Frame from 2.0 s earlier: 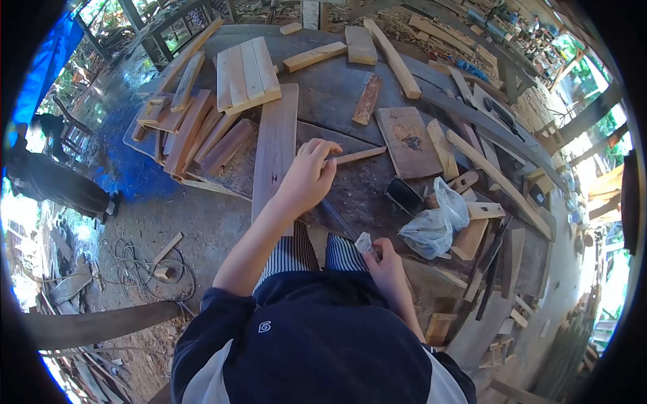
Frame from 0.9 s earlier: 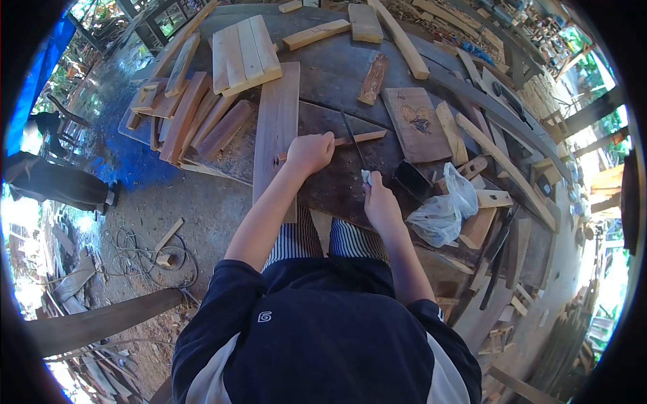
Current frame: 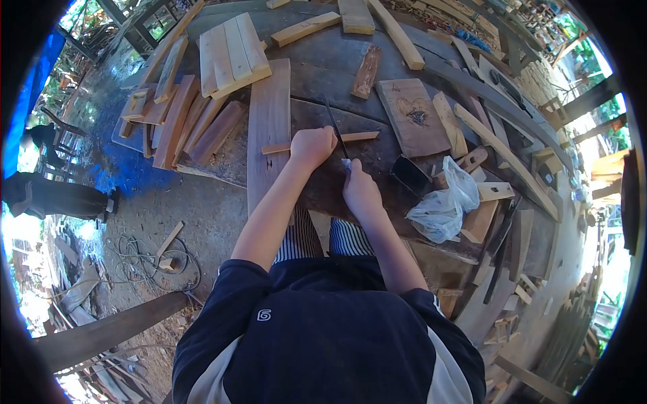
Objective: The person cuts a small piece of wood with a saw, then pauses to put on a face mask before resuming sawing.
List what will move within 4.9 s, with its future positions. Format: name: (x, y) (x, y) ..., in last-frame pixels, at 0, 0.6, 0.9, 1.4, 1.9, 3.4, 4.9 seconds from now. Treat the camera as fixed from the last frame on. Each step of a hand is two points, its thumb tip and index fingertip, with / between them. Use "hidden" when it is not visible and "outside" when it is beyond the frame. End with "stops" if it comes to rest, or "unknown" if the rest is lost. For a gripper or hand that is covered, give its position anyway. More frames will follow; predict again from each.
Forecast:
small hand saw with white wrapped handle: (344, 151) (339, 140) (357, 180) (346, 149) (361, 175) (358, 156) (358, 155)
right hand: (350, 172)/(353, 171) (347, 161)/(350, 158) (362, 200)/(365, 198) (352, 170)/(356, 169) (368, 196)/(371, 196) (361, 178)/(365, 178) (363, 176)/(366, 174)

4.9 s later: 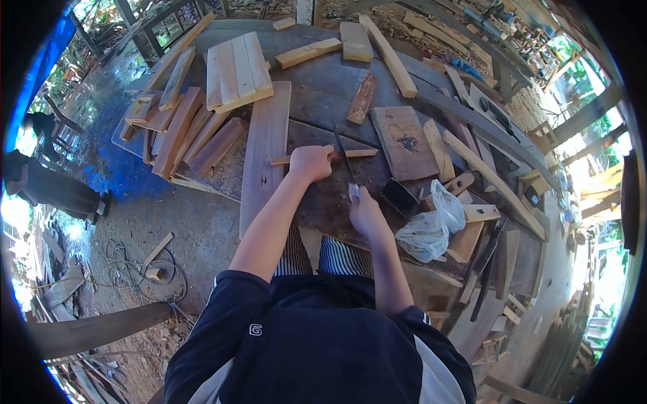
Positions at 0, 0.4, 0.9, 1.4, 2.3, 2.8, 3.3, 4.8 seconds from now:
small hand saw with white wrapped handle: (351, 177) (348, 174) (360, 198) (349, 167) (358, 188) (357, 193) (347, 166) (355, 192)
right hand: (355, 196)/(358, 195) (351, 193)/(354, 192) (365, 218)/(367, 215) (352, 185)/(356, 185) (363, 208)/(365, 205) (359, 212)/(362, 208) (350, 184)/(354, 184) (356, 213)/(360, 211)

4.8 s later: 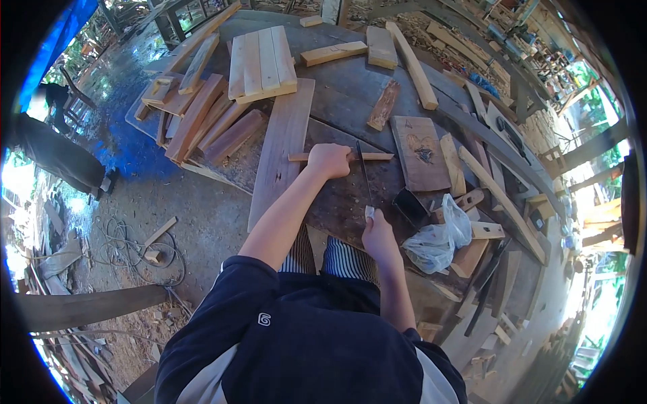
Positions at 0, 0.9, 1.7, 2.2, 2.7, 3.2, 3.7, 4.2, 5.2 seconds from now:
small hand saw with white wrapped handle: (369, 198) (362, 169) (369, 195) (364, 173) (364, 166) (370, 198) (373, 205) (371, 205) (372, 190)
right hand: (368, 219)/(372, 217) (363, 186)/(366, 186) (371, 216)/(373, 217) (367, 191)/(369, 192) (366, 183)/(369, 183) (371, 217)/(374, 217) (374, 223)/(376, 222) (372, 226)/(376, 226) (373, 210)/(375, 205)

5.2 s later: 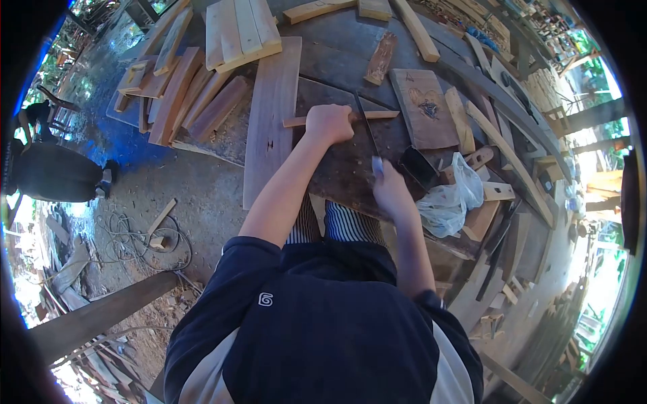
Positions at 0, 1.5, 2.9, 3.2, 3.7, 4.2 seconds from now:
right hand: (378, 172)/(379, 167) (402, 278)/(403, 277) (420, 252)/(423, 252) (425, 263)/(429, 263) (374, 192)/(383, 189) (370, 169)/(376, 168)

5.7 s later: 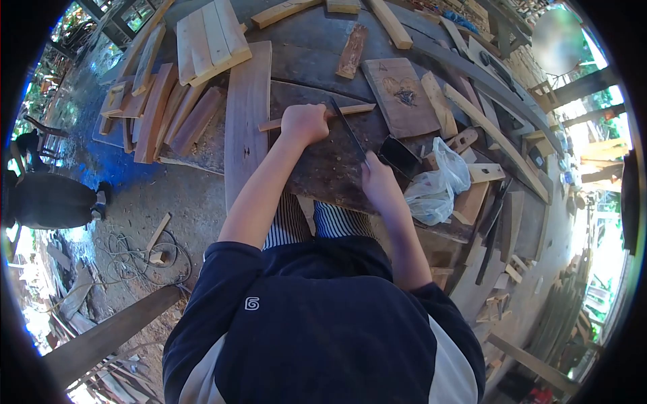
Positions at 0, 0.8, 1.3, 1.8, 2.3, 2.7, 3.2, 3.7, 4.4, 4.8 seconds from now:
small thin wooden stick: (333, 113) (331, 112) (330, 112) (330, 112) (330, 111) (330, 111) (331, 110) (341, 126) (334, 125) (319, 123)
small hand saw with white wrapped handle: (362, 153) (343, 120) (357, 146) (363, 159) (369, 163) (341, 123) (363, 156) (350, 130) (345, 137) (337, 156)
left hand: (325, 116)/(318, 118) (324, 116)/(318, 116) (326, 115)/(320, 115) (326, 115)/(319, 116) (326, 113)/(319, 115) (327, 113)/(318, 115) (325, 113)/(318, 116) (331, 128)/(324, 130) (328, 131)/(322, 127) (315, 128)/(307, 127)
right hand: (364, 165)/(367, 163) (347, 131)/(349, 131) (359, 161)/(363, 159) (362, 171)/(365, 171) (373, 176)/(375, 178) (345, 137)/(350, 138) (363, 171)/(364, 171) (351, 141)/(355, 142) (343, 150)/(348, 153) (337, 174)/(342, 171)

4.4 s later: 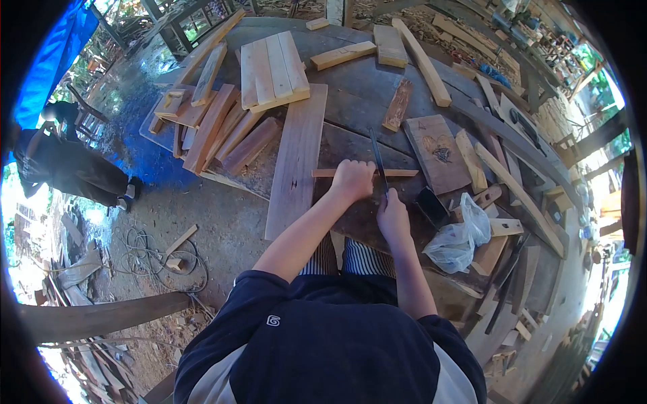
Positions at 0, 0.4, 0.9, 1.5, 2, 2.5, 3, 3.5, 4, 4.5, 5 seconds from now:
small thin wooden stick: (377, 173) (364, 169) (366, 170) (368, 169) (369, 164) stops
small hand saw with white wrapped handle: (384, 185) (376, 202) (374, 179) (380, 199) (388, 213) (385, 207) (379, 184) (377, 170) (378, 174) (384, 199) (386, 201)
left hand: (371, 177)/(366, 173) (361, 173)/(353, 171) (363, 172)/(353, 171) (365, 168)/(356, 171) (364, 165)/(355, 167) stops
right hand: (383, 196)/(387, 199) (375, 217)/(379, 215) (374, 196)/(377, 193) (380, 213)/(383, 214) (386, 227)/(389, 226) (383, 222)/(386, 219) (378, 201)/(382, 198) (376, 183)/(381, 183) (378, 191)/(381, 188) (383, 220)/(386, 215) (386, 215)/(389, 216)

